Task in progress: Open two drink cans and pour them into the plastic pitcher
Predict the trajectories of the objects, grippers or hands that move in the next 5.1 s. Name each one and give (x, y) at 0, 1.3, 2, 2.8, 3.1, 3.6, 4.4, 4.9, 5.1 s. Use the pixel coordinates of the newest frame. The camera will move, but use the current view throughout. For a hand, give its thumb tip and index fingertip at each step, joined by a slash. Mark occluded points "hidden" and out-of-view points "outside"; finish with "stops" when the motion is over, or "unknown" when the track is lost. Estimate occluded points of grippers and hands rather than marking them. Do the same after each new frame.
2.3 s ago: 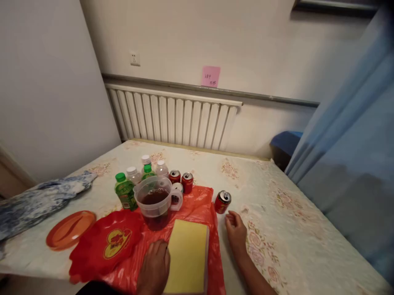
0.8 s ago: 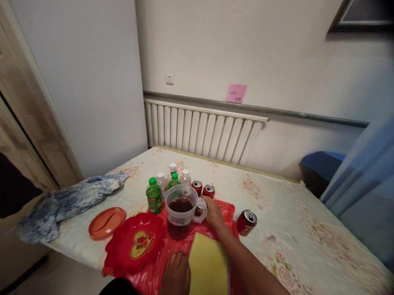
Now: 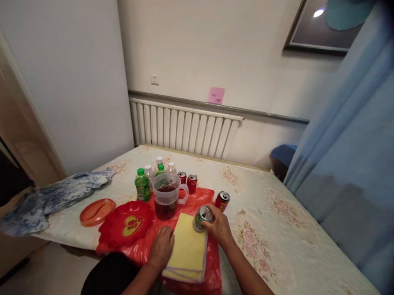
green drink can: (203, 219) (199, 242) (200, 249) (200, 250) stops
left hand: (172, 233)/(174, 236) (201, 256)/(193, 231) (205, 263)/(197, 233) (208, 269)/(198, 234) (206, 266)/(198, 235) (206, 268)/(199, 235) (201, 272)/(198, 236) stops
right hand: (204, 220)/(204, 206) (204, 258)/(213, 225) (204, 266)/(208, 230) (203, 269)/(208, 232) stops

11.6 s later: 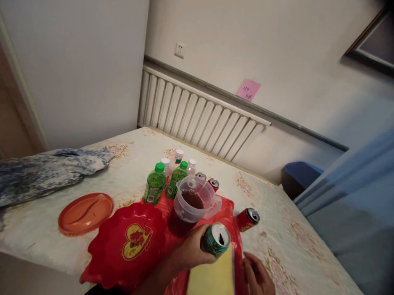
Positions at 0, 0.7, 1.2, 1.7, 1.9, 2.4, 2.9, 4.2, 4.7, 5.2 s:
green drink can: (215, 240) (218, 245) (219, 248) (220, 252) (218, 249) (211, 232) stops
clear plastic pitcher: (191, 206) (191, 206) (184, 204) (200, 196) (226, 184) (271, 229) (268, 261) (261, 262) stops
left hand: (214, 262)/(218, 228) (215, 267)/(220, 234) (216, 273)/(219, 236) (215, 278)/(221, 241) (212, 272)/(218, 236) (207, 249)/(212, 220) stops
right hand: (245, 255)/(244, 251) (218, 195)/(212, 209) (206, 192)/(212, 204) (230, 175)/(238, 190) (257, 166)/(270, 183) (308, 202)/(330, 233) (298, 235)/(317, 267) (282, 235)/(305, 260) (279, 236)/(304, 259) (278, 235)/(304, 258)

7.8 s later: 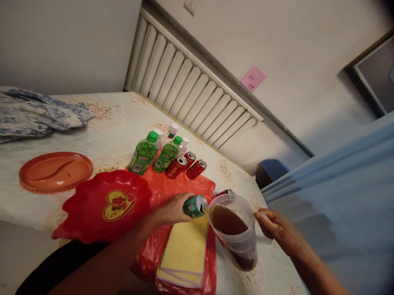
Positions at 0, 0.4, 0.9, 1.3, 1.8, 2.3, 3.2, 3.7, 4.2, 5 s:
green drink can: (195, 206) (195, 207) (195, 208) (195, 207) (195, 207) (195, 208) (197, 216) (201, 229) (201, 230) (201, 220)
clear plastic pitcher: (233, 230) (233, 230) (233, 230) (233, 231) (232, 230) (230, 231) (226, 187) (200, 176) (182, 180) (182, 177)
left hand: (191, 218)/(198, 199) (191, 218)/(197, 199) (190, 219)/(198, 200) (190, 219)/(198, 199) (190, 219)/(197, 200) (190, 220)/(198, 199) (190, 233)/(199, 207) (193, 250)/(203, 219) (194, 250)/(203, 221) (195, 235)/(205, 211)
right hand: (252, 211)/(268, 227) (251, 212)/(267, 227) (251, 212)/(267, 227) (251, 212)/(266, 227) (250, 212)/(264, 226) (251, 213)/(263, 231) (252, 180)/(257, 195) (225, 171)/(228, 182) (206, 173)/(208, 183) (209, 228)/(214, 212)

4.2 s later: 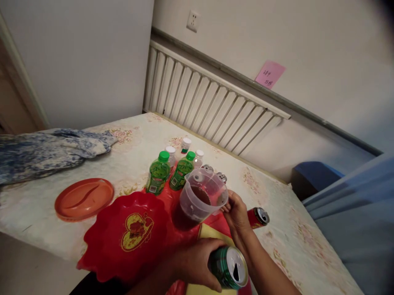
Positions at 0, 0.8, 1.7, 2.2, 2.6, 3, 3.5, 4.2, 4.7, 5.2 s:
green drink can: (228, 267) (228, 252) (252, 254) (269, 243) (267, 235) (268, 233) (266, 231) stops
left hand: outside/(230, 254) (221, 273)/(231, 239) (223, 267)/(227, 235) (222, 261)/(227, 240) stops
right hand: (226, 192)/(231, 204) (239, 264)/(243, 240) (250, 263)/(254, 242) (267, 244)/(272, 234) (265, 235)/(270, 229) (261, 239)/(267, 233) (261, 238)/(265, 233) (260, 235)/(266, 229) stops

